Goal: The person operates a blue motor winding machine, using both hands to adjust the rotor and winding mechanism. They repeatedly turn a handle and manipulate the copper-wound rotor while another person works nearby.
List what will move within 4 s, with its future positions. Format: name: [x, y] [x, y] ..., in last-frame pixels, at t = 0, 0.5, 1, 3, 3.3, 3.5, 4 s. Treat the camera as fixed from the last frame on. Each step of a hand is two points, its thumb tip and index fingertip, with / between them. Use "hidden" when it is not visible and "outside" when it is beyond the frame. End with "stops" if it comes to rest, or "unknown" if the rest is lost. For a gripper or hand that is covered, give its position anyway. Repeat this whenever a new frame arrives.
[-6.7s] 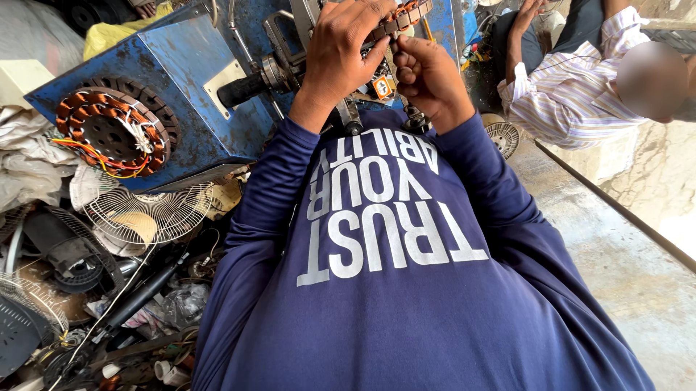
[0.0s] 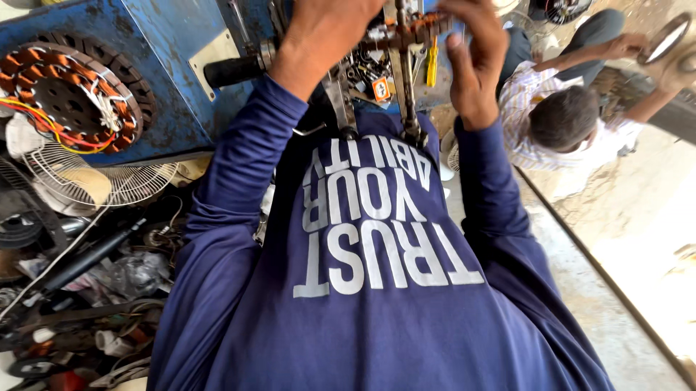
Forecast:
copper-wound motor rotor: [411, 30] [392, 32] [392, 32] [409, 11] [413, 27] [426, 31] [419, 29]
right hand: [456, 34]/[448, 20] [417, 21]/[402, 24] [419, 7]/[409, 8] [409, 25]/[410, 28] outside/[421, 5] outside/[424, 4] [436, 36]/[448, 32]

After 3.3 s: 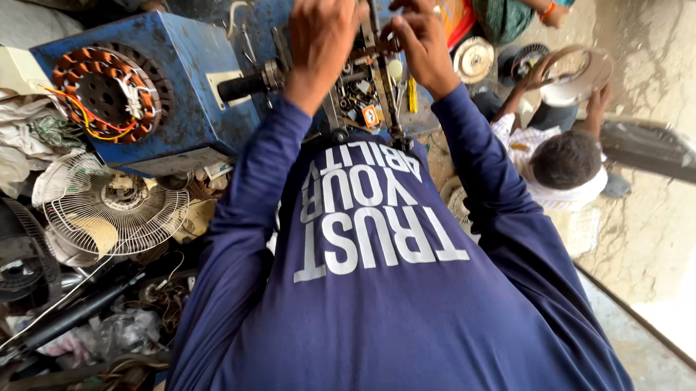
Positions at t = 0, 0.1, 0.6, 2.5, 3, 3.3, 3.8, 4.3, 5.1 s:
copper-wound motor rotor: [383, 46] [392, 46] [386, 44] [333, 44] [338, 46] [344, 42] [374, 40] [383, 31] [365, 39]
left hand: [368, 14]/[349, 18] [385, 51]/[373, 49] [372, 94]/[379, 85] unknown
right hand: [398, 21]/[388, 34] [402, 19]/[391, 36] [400, 50]/[408, 45] [357, 37]/[349, 29] [353, 41]/[346, 35] [356, 36]/[350, 28] outside outside [348, 17]/[348, 13]

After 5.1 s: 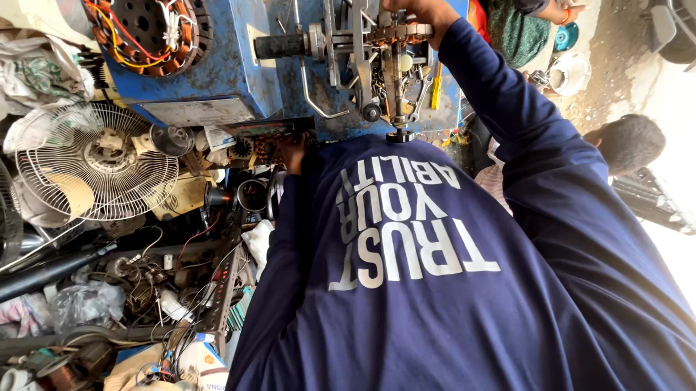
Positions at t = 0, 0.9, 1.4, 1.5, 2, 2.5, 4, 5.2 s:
copper-wound motor rotor: [401, 34] [387, 35] [393, 35] [395, 31] [398, 29] [398, 30] [403, 39] [402, 34]
left hand: [310, 105]/[300, 108] [231, 137]/[240, 136] [116, 75]/[121, 62] [120, 73]/[123, 61] [135, 73]/[135, 64] [128, 66]/[131, 54] [126, 72]/[125, 57] [123, 73]/[122, 61]
right hand: [389, 8]/[387, 7] [410, 40]/[395, 21] [390, 29]/[385, 12] [386, 8]/[385, 9] [389, 5]/[387, 6] outside [392, 8]/outside [394, 7]/outside

